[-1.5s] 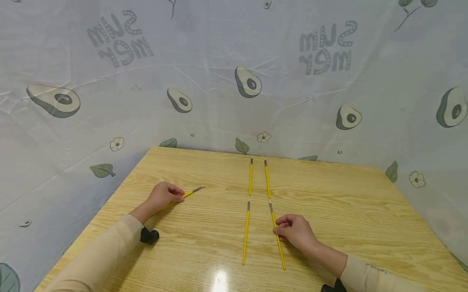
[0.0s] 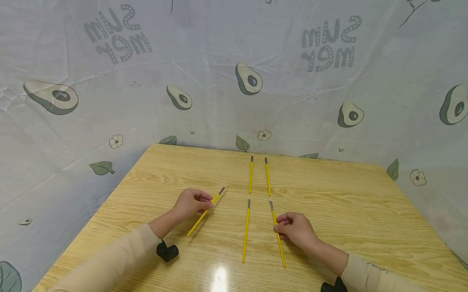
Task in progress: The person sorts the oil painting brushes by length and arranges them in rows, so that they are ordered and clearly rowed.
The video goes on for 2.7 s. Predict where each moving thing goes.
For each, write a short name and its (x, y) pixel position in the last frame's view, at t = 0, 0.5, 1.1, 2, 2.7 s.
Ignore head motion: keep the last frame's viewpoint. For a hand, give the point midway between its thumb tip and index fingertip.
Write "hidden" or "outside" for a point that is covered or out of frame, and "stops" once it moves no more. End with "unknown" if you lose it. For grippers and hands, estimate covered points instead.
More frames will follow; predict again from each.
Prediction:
yellow oil painting brush: (207, 211) (216, 221) (222, 228) (225, 228) hidden
left hand: (217, 202) (227, 213) (233, 219) (233, 218) unknown

